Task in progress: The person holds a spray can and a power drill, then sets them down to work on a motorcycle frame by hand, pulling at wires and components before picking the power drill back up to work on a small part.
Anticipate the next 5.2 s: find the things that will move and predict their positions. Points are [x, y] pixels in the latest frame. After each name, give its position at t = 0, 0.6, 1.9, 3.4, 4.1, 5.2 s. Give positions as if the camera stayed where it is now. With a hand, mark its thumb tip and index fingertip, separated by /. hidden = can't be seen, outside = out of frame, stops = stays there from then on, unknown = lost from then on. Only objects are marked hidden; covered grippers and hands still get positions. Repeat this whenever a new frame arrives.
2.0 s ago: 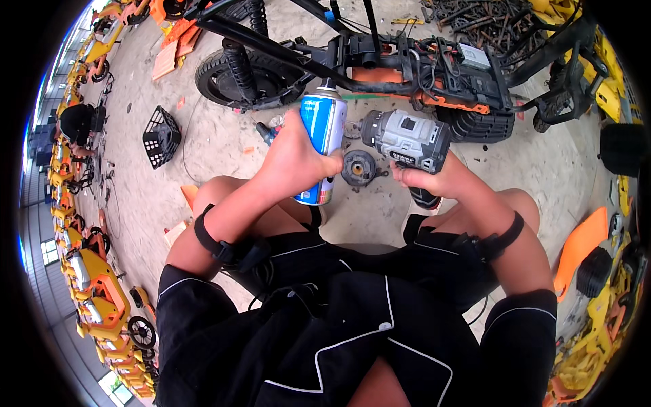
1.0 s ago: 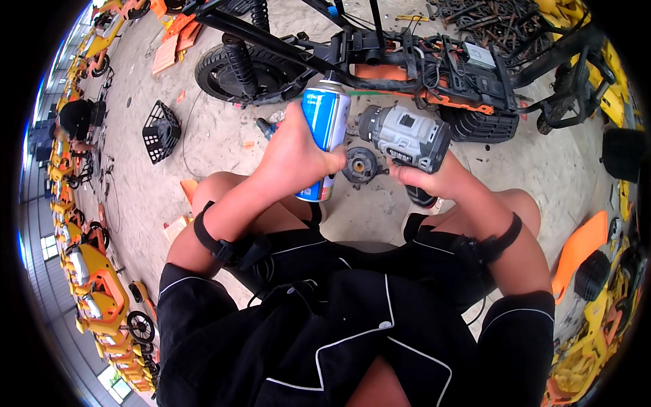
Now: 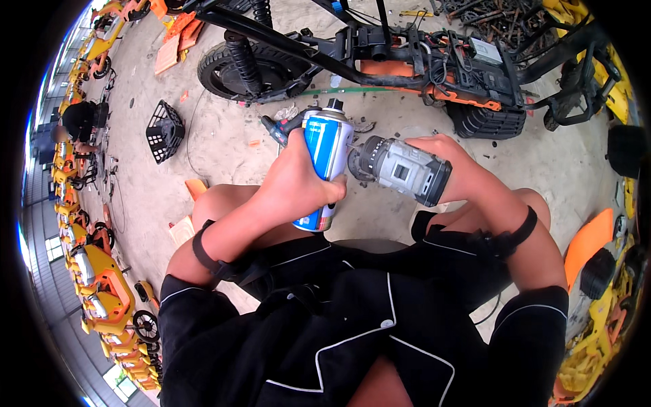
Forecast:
blue and white spray can: [322, 168] [319, 194] [318, 163] [322, 86] [323, 118] [318, 133]
gray cordless drill: [409, 170] [405, 195] [401, 165] [421, 116] [419, 137] [401, 160]
left hand: [341, 179]/[308, 142] [330, 205]/[311, 173] [334, 174]/[305, 140] [352, 104]/[296, 58] [262, 65]/[327, 72] [299, 89]/[323, 90]
right hand: [411, 192]/[403, 163] [416, 195]/[408, 171] [389, 199]/[383, 188] [408, 150]/[385, 131] [413, 178]/[383, 159] [385, 203]/[370, 185]

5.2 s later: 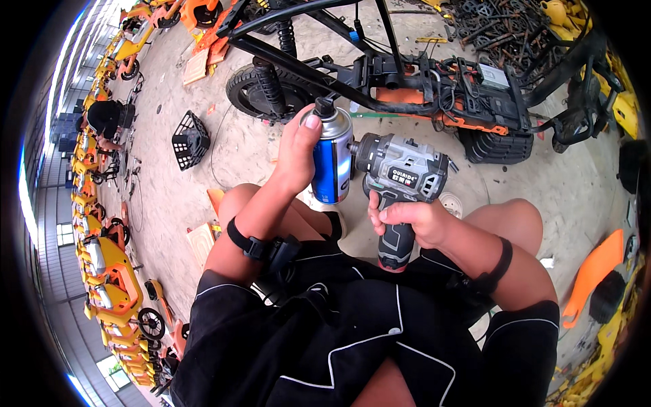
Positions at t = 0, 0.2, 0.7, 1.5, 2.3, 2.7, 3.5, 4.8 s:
blue and white spray can: [331, 155] [332, 152] [331, 125] [325, 141] [338, 139] [324, 122] [311, 125] [315, 129]
gray cordless drill: [401, 181] [403, 178] [418, 150] [415, 173] [424, 172] [434, 162] [478, 147] [460, 152]
left hand: [315, 116]/[337, 117] [318, 109]/[339, 114] [308, 68]/[349, 90] [301, 83]/[342, 94] [318, 81]/[358, 91] [295, 68]/[339, 79] [260, 61]/[330, 74] [266, 64]/[327, 68]
right hand: [385, 218]/[372, 202] [387, 212]/[376, 197] [400, 189]/[390, 168] [391, 213]/[384, 190] [398, 211]/[391, 188] [411, 205]/[400, 177] [464, 136]/[454, 128] [449, 146]/[440, 141]

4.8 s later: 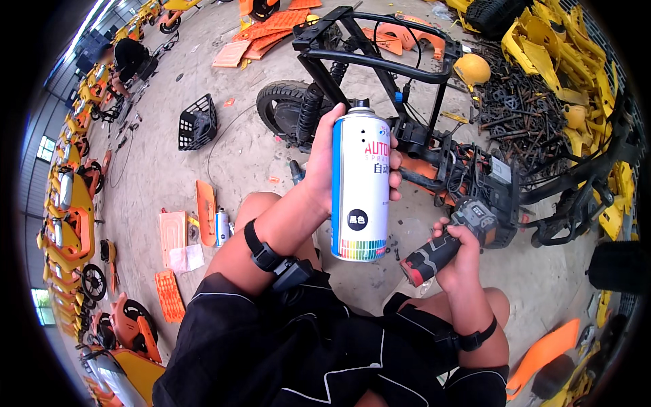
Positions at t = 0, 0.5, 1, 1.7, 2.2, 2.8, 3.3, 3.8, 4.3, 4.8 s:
blue and white spray can: [360, 184] [358, 186] [361, 189] [362, 195] [313, 128] [277, 135] [229, 140] [238, 138] [280, 140] [320, 152]
gray cordless drill: [458, 234] [455, 233] [455, 233] [452, 232] [437, 228] [383, 247] [392, 243] [393, 248] [383, 246] [377, 234]
left hand: [337, 103]/[395, 138] [334, 104]/[391, 141] [339, 106]/[397, 150] [341, 109]/[402, 161] [257, 70]/[306, 64] [299, 87]/[289, 81] [245, 103]/[232, 103] [239, 95]/[231, 98] [302, 114]/[286, 102] [347, 147]/[323, 111]
right hand: [451, 228]/[444, 220] [447, 227]/[441, 220] [445, 227]/[439, 222] [441, 229]/[435, 223] [422, 232]/[420, 231] [399, 260]/[402, 245] [394, 256]/[404, 248] [394, 261]/[403, 254] [388, 254]/[390, 242] [384, 243]/[388, 224]

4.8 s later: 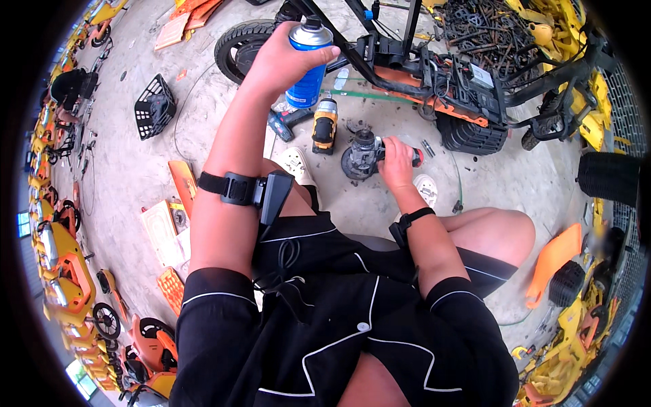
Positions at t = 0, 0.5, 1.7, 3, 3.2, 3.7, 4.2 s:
blue and white spray can: [307, 64] [308, 62] [364, 191] [395, 205] stops
gray cordless drill: [374, 153] [454, 95] [480, 99] [530, 134] [509, 129] [456, 91] [452, 71]
blue and black cordless drill: [286, 121] [286, 121] [286, 121] [286, 133] [279, 140] [266, 126] [305, 137]
left hand: [338, 51]/[299, 28] [326, 49]/[291, 31] [382, 161]/[359, 142] [269, 110]/[257, 116] [263, 130]/[257, 133] [246, 106]/[238, 111] [297, 87]/[270, 74]
right hand: [384, 161]/[384, 139] [470, 107]/[471, 82] [504, 117]/[515, 90] [507, 138]/[526, 118] [493, 127]/[510, 104] [468, 103]/[476, 89] [435, 75]/[441, 72]

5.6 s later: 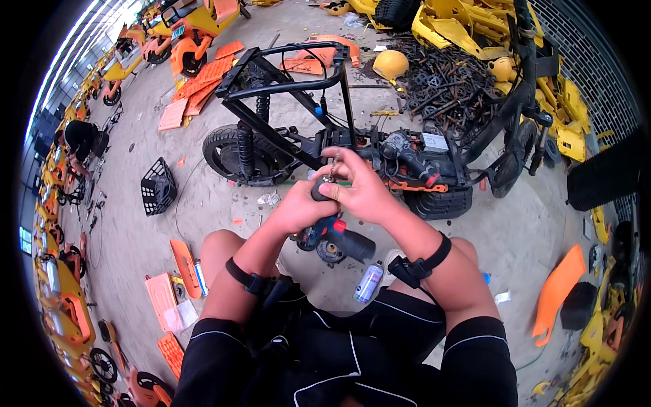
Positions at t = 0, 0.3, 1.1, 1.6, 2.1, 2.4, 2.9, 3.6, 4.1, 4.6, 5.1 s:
blue and black cordless drill: [328, 226] [305, 210] [317, 210] [305, 216] [303, 217] [297, 224] [298, 263] [301, 243] [325, 212] [322, 226] [322, 212]
thin metal drill bit: [332, 169] hidden hidden hidden hidden hidden hidden hidden hidden [345, 135] hidden
left hand: [335, 206]/[333, 201] [333, 214]/[326, 205] [338, 213]/[329, 208] [350, 207]/[344, 203] [359, 202]/[353, 197] [353, 199]/[346, 195] [341, 214]/[336, 203] [360, 230]/[358, 225] [369, 215]/[365, 210] [352, 194]/[347, 190] [353, 208]/[345, 205]
right hand: [322, 188]/[330, 151] [351, 211]/[344, 192] [341, 196]/[343, 192] [360, 206]/[364, 200] [365, 203]/[374, 197] [358, 200]/[367, 195] [321, 195]/[309, 184] [364, 233]/[374, 225] [367, 189]/[370, 187] [386, 181]/[373, 167] [360, 167]/[354, 167]

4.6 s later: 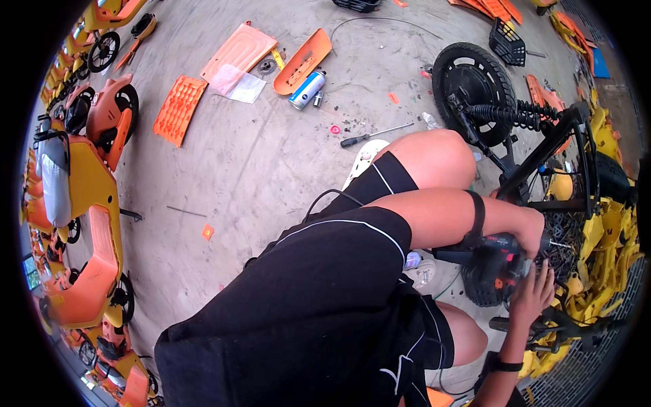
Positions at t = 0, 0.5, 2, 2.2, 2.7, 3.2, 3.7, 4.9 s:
gray cordless drill: [523, 249] [523, 249] [523, 249] [523, 249] [523, 249] [523, 249] [522, 252] [537, 224]
blue and black cordless drill: [498, 249] [511, 250] [422, 122] [444, 129] stops
thin metal drill bit: [560, 245] hidden [549, 264] [549, 265] [553, 239] [556, 234] [559, 231] [543, 176]
left hand: [521, 259]/[518, 249] [508, 260]/[505, 249] [431, 111]/[430, 97] [474, 171]/[464, 160] [546, 251]/[541, 249] [554, 237]/[549, 245] [558, 233]/[551, 242] [541, 180]/[540, 189]
right hand: [529, 278]/[538, 265] [536, 256]/[532, 246] [546, 264]/[547, 251] [546, 266]/[548, 252] [544, 253]/[548, 237] [532, 268]/[533, 271] [514, 263]/[519, 266] [518, 246]/[542, 245]

